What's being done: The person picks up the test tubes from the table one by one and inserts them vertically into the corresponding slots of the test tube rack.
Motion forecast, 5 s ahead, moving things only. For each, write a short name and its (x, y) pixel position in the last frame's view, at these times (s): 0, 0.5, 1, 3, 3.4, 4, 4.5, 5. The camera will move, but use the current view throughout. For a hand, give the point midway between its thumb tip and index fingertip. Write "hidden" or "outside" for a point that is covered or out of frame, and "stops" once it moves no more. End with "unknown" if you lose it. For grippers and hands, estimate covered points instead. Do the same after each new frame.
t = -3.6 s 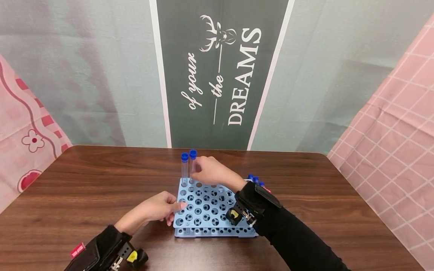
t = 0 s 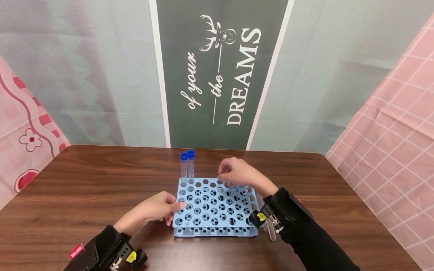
right hand: (223, 179) (229, 180) (233, 180) (253, 185) (255, 186) (257, 187) (259, 188) (264, 191)

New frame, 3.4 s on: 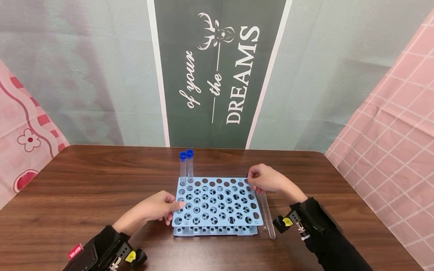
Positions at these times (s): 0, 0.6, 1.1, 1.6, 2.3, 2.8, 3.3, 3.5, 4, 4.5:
right hand: (254, 185) (256, 186) (259, 187) (263, 189) (268, 194) (270, 201) (271, 204) stops

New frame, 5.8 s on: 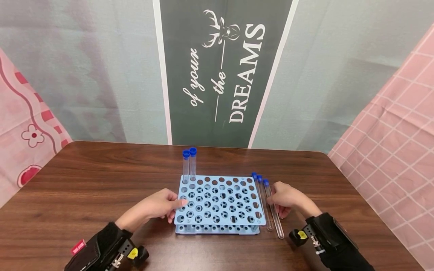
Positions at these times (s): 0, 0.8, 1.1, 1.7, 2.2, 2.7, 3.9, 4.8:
clear test tube with blue cap: (274, 209) (274, 209) (275, 209) (275, 208) (277, 205) (278, 201) (279, 193) (282, 190)
right hand: (276, 205) (277, 205) (277, 205) (277, 203) (278, 199) (279, 195) (283, 190) (286, 191)

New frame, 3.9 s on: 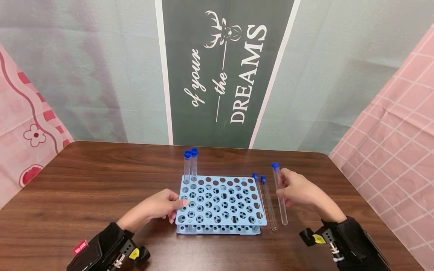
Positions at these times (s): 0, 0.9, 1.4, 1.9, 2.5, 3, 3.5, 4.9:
clear test tube with blue cap: (280, 193) (283, 190) (283, 189) (283, 186) (280, 180) (275, 175) (273, 171) (250, 166)
right hand: (284, 191) (287, 192) (289, 191) (289, 189) (285, 183) (280, 178) (277, 173) (255, 169)

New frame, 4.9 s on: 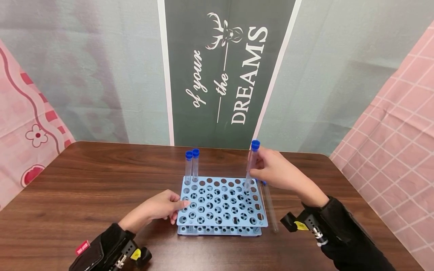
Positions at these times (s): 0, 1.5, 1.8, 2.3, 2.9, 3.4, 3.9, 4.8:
clear test tube with blue cap: (251, 166) (228, 167) (224, 165) (218, 164) (213, 161) (210, 161) (208, 162) (207, 163)
right hand: (256, 169) (233, 168) (228, 167) (221, 165) (216, 163) (212, 163) (211, 164) (209, 167)

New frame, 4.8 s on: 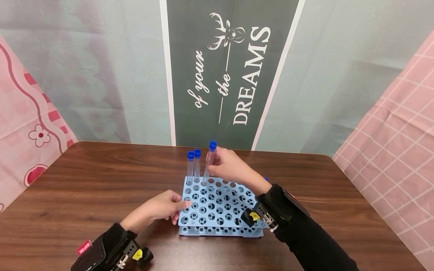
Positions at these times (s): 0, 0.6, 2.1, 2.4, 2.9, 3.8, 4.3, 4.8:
right hand: (211, 168) (210, 171) (209, 174) (209, 176) (218, 180) (235, 185) (245, 184) (250, 185)

